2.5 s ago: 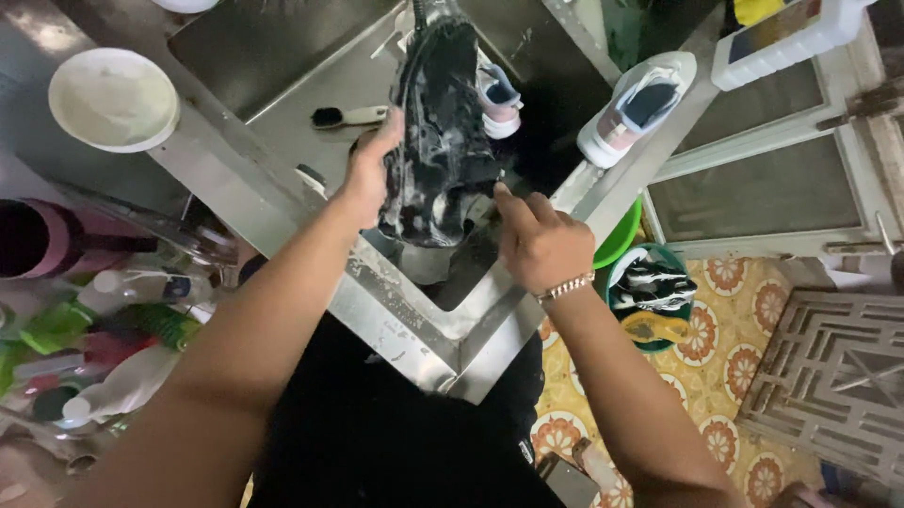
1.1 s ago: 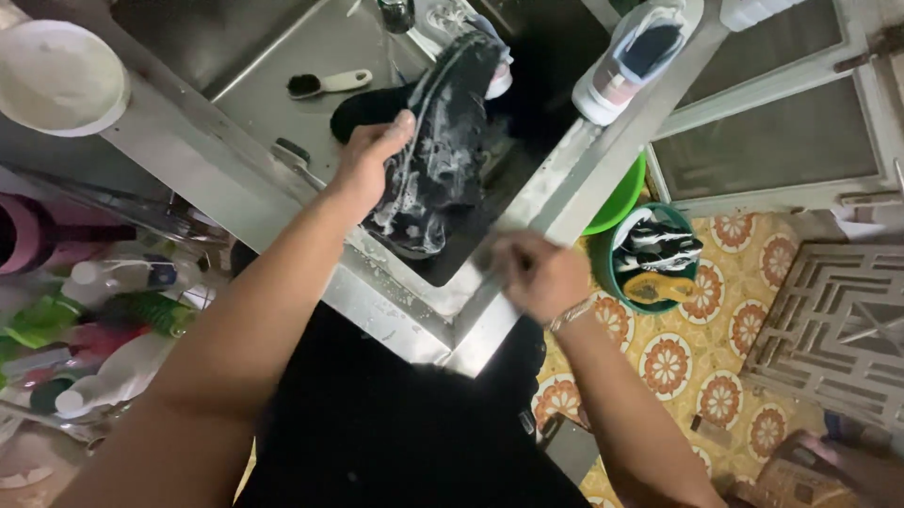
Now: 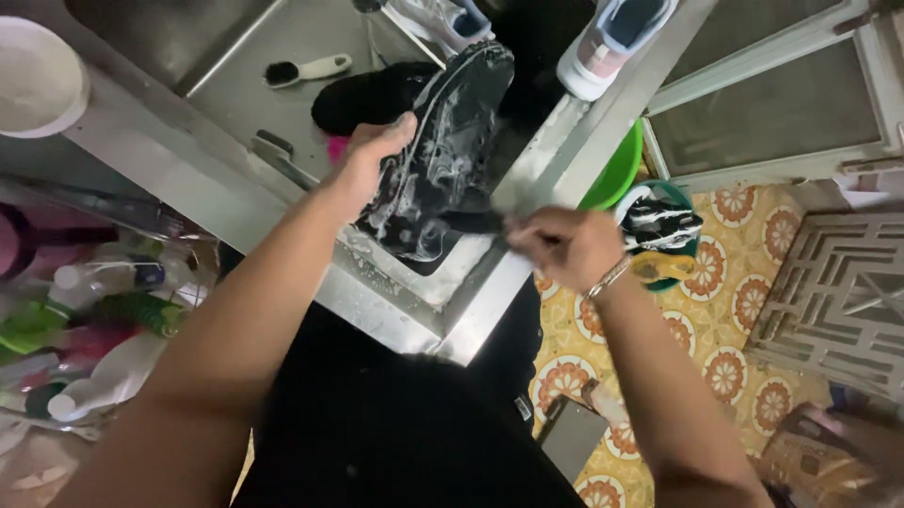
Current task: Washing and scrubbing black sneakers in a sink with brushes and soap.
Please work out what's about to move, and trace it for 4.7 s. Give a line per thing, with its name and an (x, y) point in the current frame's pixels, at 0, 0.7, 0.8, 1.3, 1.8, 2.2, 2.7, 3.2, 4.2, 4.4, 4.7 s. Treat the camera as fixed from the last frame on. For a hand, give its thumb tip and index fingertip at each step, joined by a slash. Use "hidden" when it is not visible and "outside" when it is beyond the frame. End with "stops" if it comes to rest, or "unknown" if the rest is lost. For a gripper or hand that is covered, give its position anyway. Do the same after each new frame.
black sneaker: (441, 152) (315, 69) (313, 70) (415, 148) (427, 128) (434, 124) (443, 122) (428, 119) (449, 61) (450, 55) (453, 55)
black long-handled scrub brush: (477, 223) (472, 203) (507, 169) (465, 85) (492, 52) (498, 54) (510, 56) (485, 45) outside outside outside
left hand: (406, 121)/(431, 135) (260, 76)/(303, 53) (256, 77)/(311, 57) (336, 68)/(324, 73) outside (347, 32)/(344, 21) (347, 8)/(371, 25) outside outside stops
right hand: (511, 243)/(510, 237) (501, 231)/(486, 231) (517, 214)/(492, 218) (430, 107)/(417, 112) (433, 100)/(453, 98) (439, 93)/(462, 92) (450, 94)/(471, 91) (434, 93)/(441, 92) (461, 45)/(474, 41) (463, 41)/(471, 30) (466, 39)/(480, 34)

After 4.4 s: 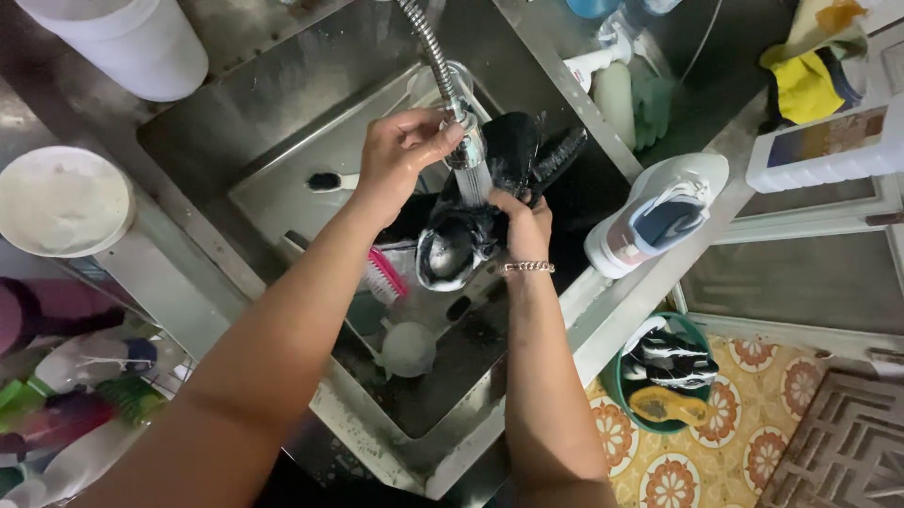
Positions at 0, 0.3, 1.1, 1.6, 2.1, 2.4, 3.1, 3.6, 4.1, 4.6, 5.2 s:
black sneaker: (480, 202) (483, 199) (504, 176) (515, 167) (528, 165) (533, 165) (539, 150) (524, 193) (509, 183) (497, 195) (512, 190)
black long-handled scrub brush: (554, 161) (559, 156) (585, 151) (596, 153) (616, 149) (618, 153) (653, 139) (621, 269) (614, 141) (587, 142) (606, 171)
left hand: (457, 131)/(457, 126) (455, 131)/(458, 125) (451, 143)/(446, 144) (452, 142)/(440, 147) (453, 142)/(431, 152) (451, 145)/(429, 151) (457, 140)/(444, 146) (455, 141)/(438, 146) (452, 151)/(452, 131) (446, 147)/(447, 113) (438, 152)/(439, 126)
right hand: (494, 194)/(505, 181) (498, 190)/(512, 182) (508, 171)/(530, 165) (522, 165)/(539, 160) (535, 161)/(554, 151) (538, 163)/(555, 151) (528, 169)/(571, 178) (558, 216)/(568, 169) (522, 166)/(561, 184) (511, 175)/(530, 170) (544, 168)/(540, 168)

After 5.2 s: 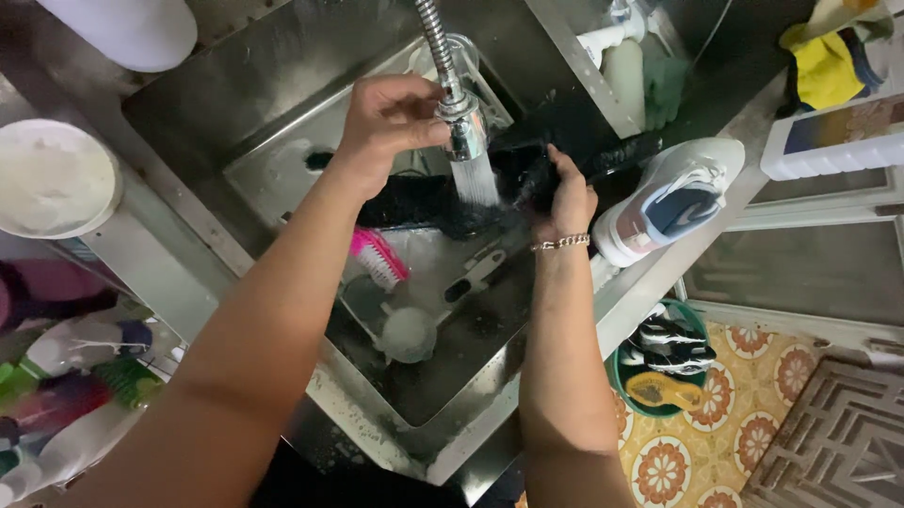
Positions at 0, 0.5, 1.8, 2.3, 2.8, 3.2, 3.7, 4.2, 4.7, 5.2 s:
black sneaker: (520, 172) (510, 175) (519, 234) (501, 221) (487, 243) (472, 240) (465, 238) (443, 262) (427, 251) (349, 211)
black long-handled scrub brush: (619, 155) (601, 151) (579, 207) (554, 179) (610, 192) (607, 176) (580, 177) (522, 177) (435, 335) (452, 343)
chrome flexible faucet spout with spray head: (463, 128) (464, 129) (468, 121) (461, 128) (424, 128) stops
left hand: (445, 130)/(447, 102) (447, 132)/(446, 104) (455, 126)/(455, 99) (446, 132)/(449, 101) (392, 70)/(397, 65) (400, 52)/(393, 60) (390, 82)/(354, 93) (401, 265)/(448, 269) (411, 309)/(372, 251) (291, 233)/(352, 207)
right hand: (554, 150)/(550, 150) (535, 152)/(530, 152) (504, 246)/(531, 251) (497, 224)/(513, 221) (494, 242)/(554, 247) (504, 227)/(543, 236) (514, 209)/(535, 227) (492, 222)/(483, 220) (459, 342)/(461, 326) (444, 319)/(445, 308)

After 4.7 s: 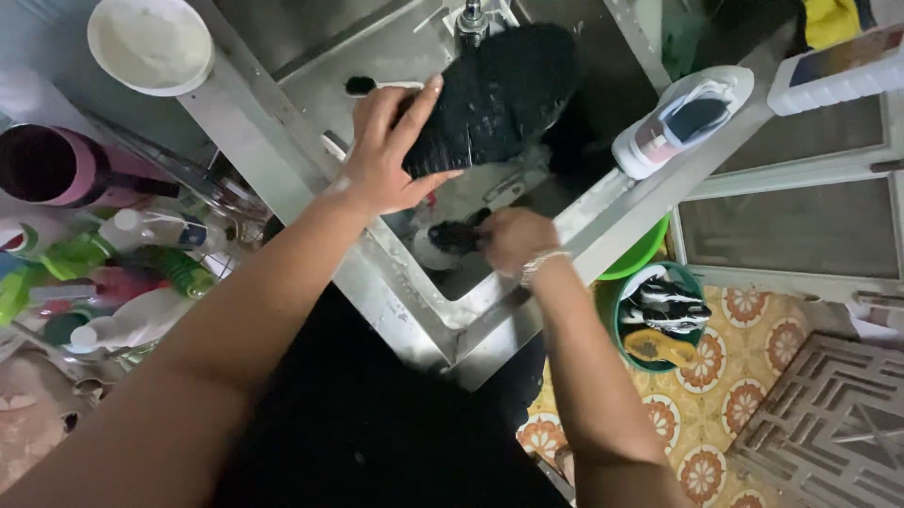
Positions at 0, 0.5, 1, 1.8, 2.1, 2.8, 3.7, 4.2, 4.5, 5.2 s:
black sneaker: (480, 102) (407, 79) (419, 80) (474, 99) (479, 109) (483, 100) (460, 89) (462, 77) (480, 98) (475, 103)
black long-handled scrub brush: (463, 236) (487, 217) (528, 185) (498, 192) (508, 176) (523, 179) (501, 162) (497, 169) (514, 184) (512, 190)
left hand: (456, 171)/(437, 86) (356, 91)/(408, 80) (367, 87)/(423, 83) (424, 90)/(474, 102) (427, 94)/(480, 111) (426, 86)/(478, 100) (415, 82)/(468, 94) (421, 76)/(467, 93) (439, 83)/(478, 103) (439, 82)/(482, 108)
right hand: (486, 241)/(488, 230) (468, 240)/(468, 232) (572, 229)/(571, 195) (487, 179)/(492, 177) (496, 166)/(498, 166) (505, 168)/(509, 171) (491, 183)/(486, 194) (489, 190)/(493, 194) (506, 174)/(510, 177) (500, 193)/(501, 187)

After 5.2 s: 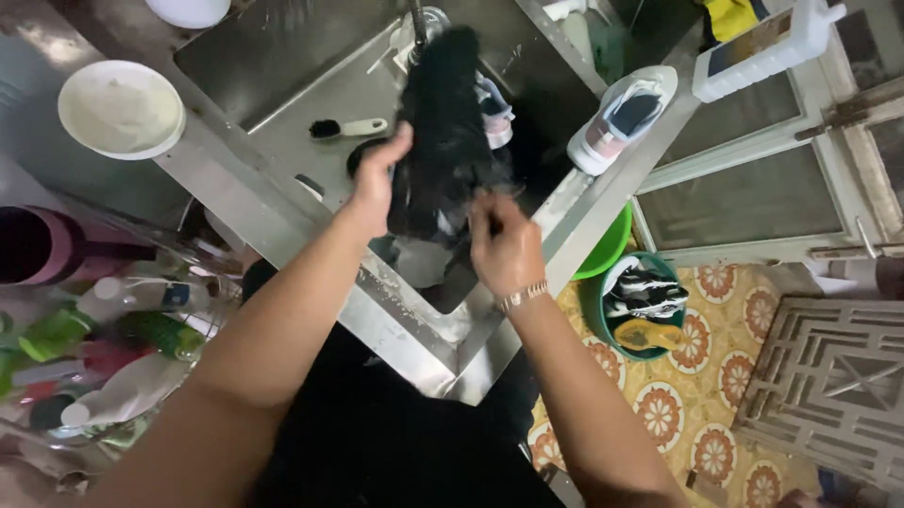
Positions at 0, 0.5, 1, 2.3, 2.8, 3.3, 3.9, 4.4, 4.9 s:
black sneaker: (441, 138) (432, 131) (448, 137) (439, 132) (440, 135) (420, 118) (435, 133) (439, 141) (437, 159)
black long-handled scrub brush: (489, 209) (483, 206) (491, 218) (480, 202) (491, 207) (462, 207) (474, 213) (488, 220) (466, 248)
left hand: (406, 125)/(447, 141) (395, 126)/(417, 132) (411, 133)/(435, 138) (396, 129)/(441, 136) (386, 125)/(434, 126) (383, 119)/(435, 122) (396, 128)/(422, 130) (396, 129)/(430, 138) (404, 151)/(419, 166)
right hand: (479, 214)/(479, 208) (482, 213)/(485, 211) (482, 214)/(484, 213) (474, 212)/(478, 214) (479, 203)/(482, 205) (465, 226)/(468, 228) (475, 232)/(476, 225) (491, 225)/(493, 218) (476, 270)/(479, 262)

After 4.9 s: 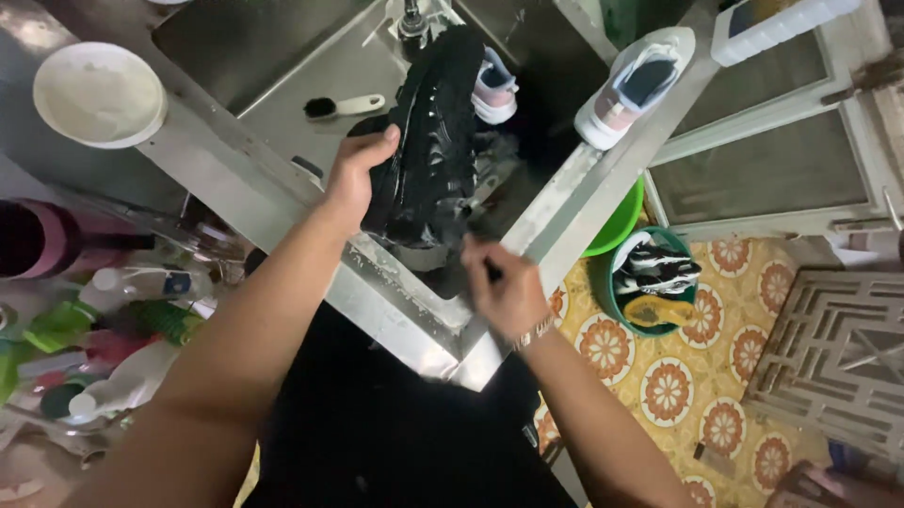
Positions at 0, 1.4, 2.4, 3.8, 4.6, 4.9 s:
black sneaker: (431, 138) (450, 176) (418, 133) (446, 123) (444, 129) (451, 130)
black long-handled scrub brush: (463, 233) (478, 249) (467, 228) (221, 32) (465, 205) (475, 204)
left hand: (395, 130)/(412, 146) (412, 157)/(430, 164) (384, 132)/(393, 161) (396, 129)/(434, 140) (392, 122)/(436, 128) (397, 119)/(433, 126)
right hand: (475, 255)/(477, 247) (519, 254)/(517, 252) (502, 255)/(493, 252) (298, 88)/(288, 73) (462, 209)/(461, 205) (469, 201)/(466, 208)

